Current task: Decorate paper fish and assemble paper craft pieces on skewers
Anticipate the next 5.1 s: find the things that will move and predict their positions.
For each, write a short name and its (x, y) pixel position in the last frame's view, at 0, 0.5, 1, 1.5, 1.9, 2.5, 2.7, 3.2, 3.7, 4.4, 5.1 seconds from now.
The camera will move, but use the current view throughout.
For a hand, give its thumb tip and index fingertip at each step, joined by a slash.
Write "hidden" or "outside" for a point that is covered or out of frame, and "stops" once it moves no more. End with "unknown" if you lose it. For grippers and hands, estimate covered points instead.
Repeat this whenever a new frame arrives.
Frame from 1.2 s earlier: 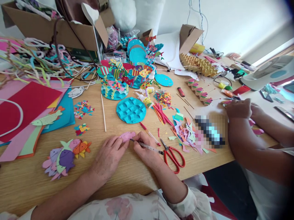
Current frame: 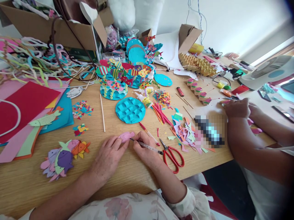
right hand: (137, 142)/(136, 143) (138, 142)/(138, 143) (138, 142)/(137, 143) (138, 141)/(137, 142) (139, 141)/(138, 142) (138, 141)/(138, 142) (139, 141)/(138, 143) (133, 139)/(133, 140) (131, 139)/(130, 139) stops

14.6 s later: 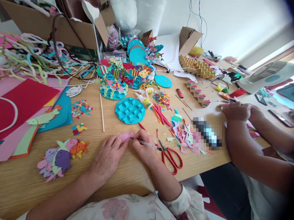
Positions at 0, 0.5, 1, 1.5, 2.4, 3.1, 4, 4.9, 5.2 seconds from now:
left hand: (120, 147)/(129, 139) (119, 148)/(126, 142) (118, 147)/(125, 141) (118, 147)/(125, 143) (117, 148)/(125, 143) (117, 147)/(125, 142) (117, 148)/(125, 143) (117, 148)/(126, 142) (118, 148)/(126, 140)
right hand: (136, 140)/(136, 141) (132, 140)/(132, 140) (130, 139)/(129, 139) (130, 139)/(130, 140) (131, 139)/(130, 141) (131, 141)/(131, 142) stops

